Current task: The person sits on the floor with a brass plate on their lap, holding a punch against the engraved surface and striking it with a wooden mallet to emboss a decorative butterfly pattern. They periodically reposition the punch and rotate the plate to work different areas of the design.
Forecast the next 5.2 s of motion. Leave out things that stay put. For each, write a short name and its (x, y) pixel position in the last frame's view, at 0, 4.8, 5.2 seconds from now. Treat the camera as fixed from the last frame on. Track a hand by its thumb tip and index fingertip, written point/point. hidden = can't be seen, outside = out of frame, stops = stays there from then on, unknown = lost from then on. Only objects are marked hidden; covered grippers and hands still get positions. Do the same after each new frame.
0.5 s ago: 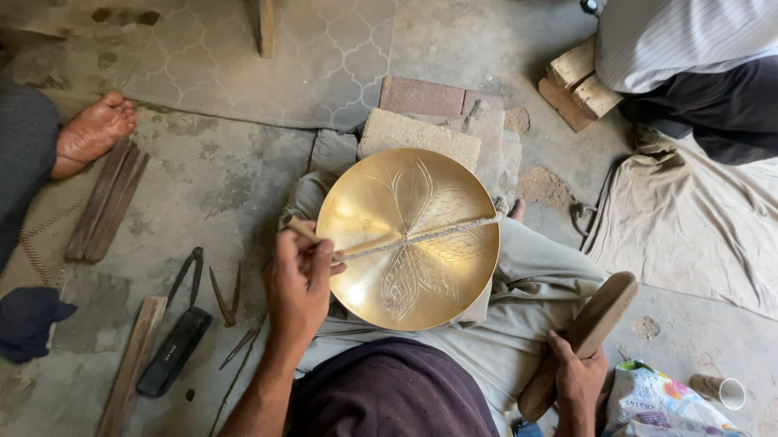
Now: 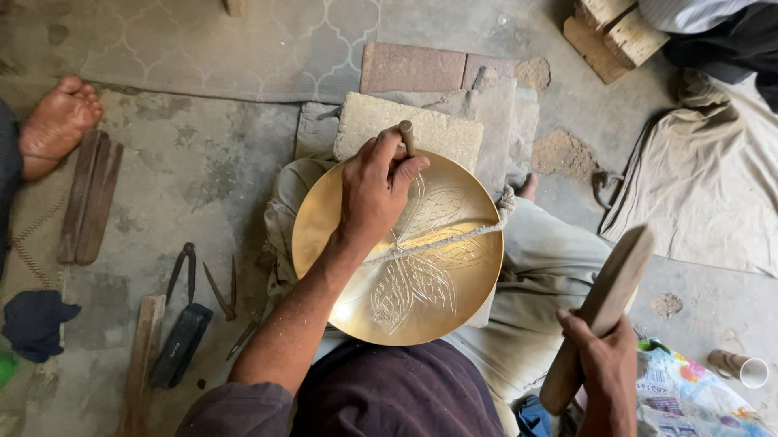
slim engraving punch: (407, 142) (372, 161) (362, 128)
flat wooden mallet block: (598, 318) (509, 174) (564, 199)
left hand: (425, 158)/(407, 141) (388, 168)/(375, 153) (379, 143)/(359, 114)
right hand: (566, 312)/(583, 307) (535, 196)/(538, 174) (541, 218)/(547, 197)

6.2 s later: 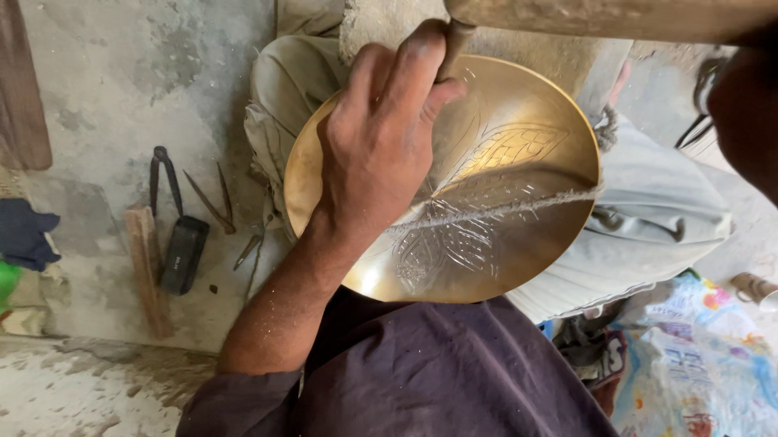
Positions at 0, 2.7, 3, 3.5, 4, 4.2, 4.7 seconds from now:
slim engraving punch: (451, 53) (405, 91) (419, 104) (439, 104) (254, 153) (95, 230) (189, 354)
flat wooden mallet block: hidden hidden (607, 26) outside outside (686, 264) (628, 370)
left hand: (460, 82)/(434, 33) (430, 112)/(396, 83) (440, 120)/(409, 86) (455, 133)/(429, 89) (301, 168)/(272, 151) (146, 231)/(94, 201) (218, 365)/(185, 332)

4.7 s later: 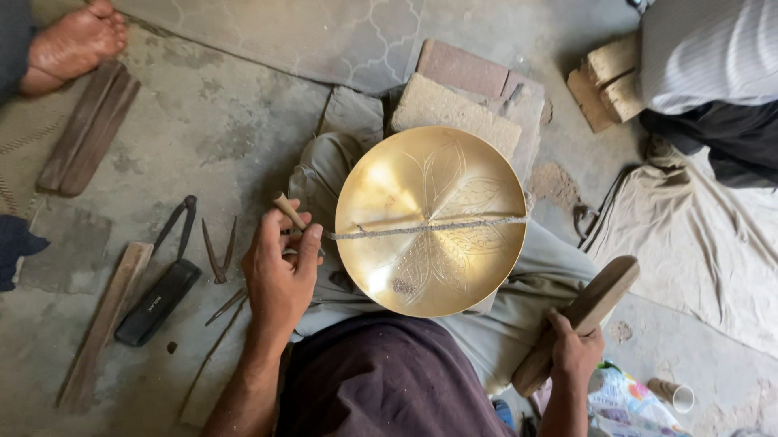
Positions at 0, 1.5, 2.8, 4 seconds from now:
round engraved brass plate: (430, 222) (445, 225) (476, 170) (476, 170)
slim engraving punch: (297, 220) (356, 242) (526, 119) hidden
flat wooden mallet block: (576, 324) (588, 327) (650, 147) (520, 85)
left hand: (317, 228)/(298, 206) (367, 255)/(352, 237) (527, 135)/(531, 108) (479, 156)/(470, 153)
right hand: (554, 302)/(564, 304) (565, 317)/(575, 313) (658, 175)/(679, 143) (572, 79)/(558, 45)

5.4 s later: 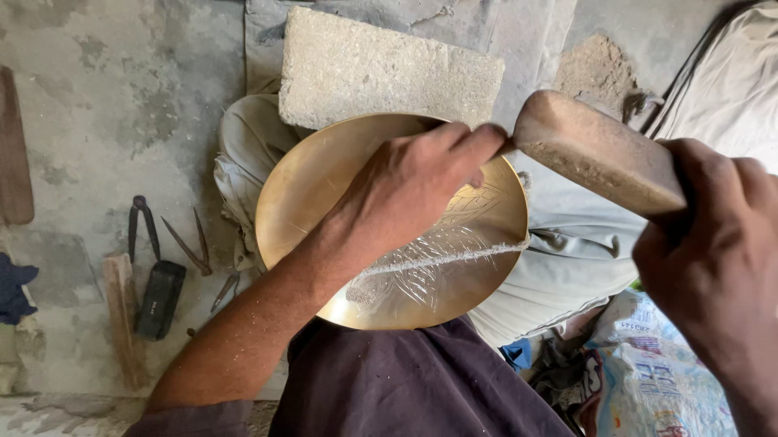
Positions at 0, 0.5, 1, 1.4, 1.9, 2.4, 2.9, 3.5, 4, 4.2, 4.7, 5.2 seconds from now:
slim engraving punch: (496, 148) (464, 136) (482, 139) (482, 136) (441, 149) (429, 153) (392, 168) (468, 151) (491, 162) (464, 148) (471, 148) (449, 148)
flat wooden mallet block: (620, 164) (594, 170) (738, 101) (632, 147) (615, 165) (613, 84) (485, 129) (634, 121) (701, 177) (613, 173) (610, 147) (647, 96)
left hand: (468, 158)/(489, 139) (472, 159)/(469, 110) (477, 159)/(482, 120) (463, 149)/(473, 112) (446, 169)/(438, 126) (441, 166)/(424, 140) (417, 173)/(397, 174) (464, 174)/(466, 133) (466, 181)/(491, 148) (460, 166)/(466, 139) (458, 172)/(471, 131) (446, 173)/(443, 134)
right hand: (676, 204)/(698, 152) (637, 208)/(632, 158) (669, 179)/(672, 133) (705, 200)/(709, 143) (655, 175)/(646, 142) (703, 130)/(687, 67) (620, 120)/(559, 33) (679, 176)/(673, 122) (642, 200)/(649, 169) (664, 213)/(664, 167) (639, 196)/(634, 160) (639, 175)/(642, 136)

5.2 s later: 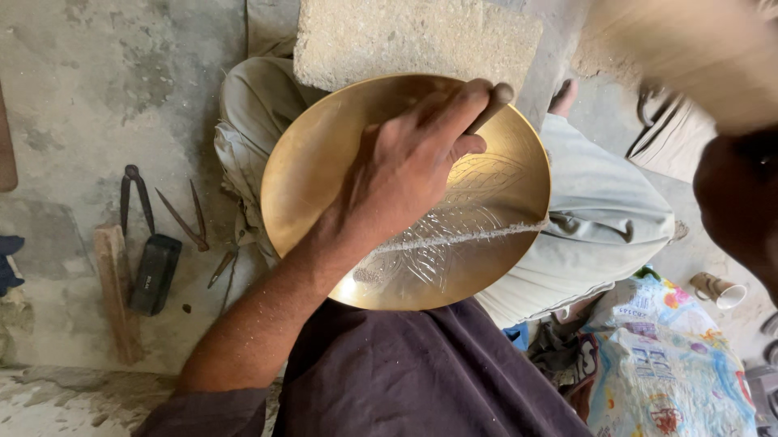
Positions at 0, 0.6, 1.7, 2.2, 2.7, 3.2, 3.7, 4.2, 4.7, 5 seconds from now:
slim engraving punch: (487, 110) (435, 127) (504, 120) (468, 113) (433, 125) (398, 137) (415, 128) (506, 139) (542, 191) (502, 114)
flat wooden mallet block: (705, 61) (594, 78) (637, 120) (696, 79) (520, 113) (565, 55) (535, 48) (627, 142) (648, 244) (639, 207)
left hand: (480, 139)/(483, 94) (457, 139)/(433, 122) (481, 143)/(507, 98) (466, 137)/(463, 102) (419, 159)/(406, 153) (428, 143)/(408, 135) (442, 145)/(420, 136) (486, 159)/(505, 128) (502, 163)/(525, 163) (497, 142)/(518, 101)
right hand: (685, 149)/(695, 105) (677, 134)/(683, 82) (660, 172)/(668, 129) (661, 160)/(668, 113) (653, 149)/(649, 95) (688, 107)/(641, 30) (718, 101)/(641, 30) (692, 186)/(719, 132) (600, 244)/(633, 231) (611, 239)/(643, 213)

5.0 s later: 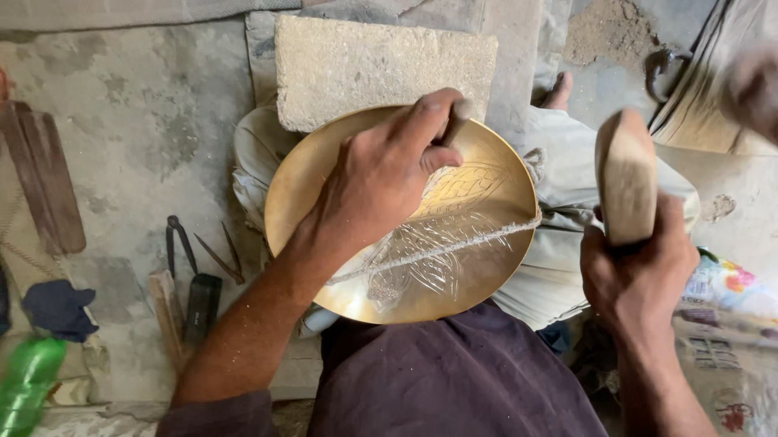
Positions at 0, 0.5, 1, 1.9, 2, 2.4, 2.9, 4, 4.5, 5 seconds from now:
slim engraving punch: (453, 124) (455, 129) (455, 126) (407, 134) (412, 137) (425, 134) (388, 147) (476, 153) (426, 132) (451, 133)
flat wooden mallet block: (627, 188) (709, 104) (694, 110) (637, 95) (590, 99) (651, 38) (481, 35) (642, 128) (620, 108) (632, 78)
left hand: (458, 149)/(462, 110) (457, 154)/(459, 105) (456, 157)/(456, 110) (428, 154)/(410, 118) (428, 156)/(411, 117) (433, 156)/(417, 118) (411, 161)/(388, 147) (435, 165)/(467, 140) (433, 156)/(421, 114) (435, 163)/(440, 124)
right hand: (606, 224)/(631, 194) (643, 164)/(666, 113) (630, 144)/(651, 98) (636, 160)/(663, 102) (625, 150)/(640, 103) (620, 117)/(641, 42) (578, 86)/(541, 10) (633, 177)/(644, 153) (642, 172)/(646, 138) (639, 147)/(644, 134)

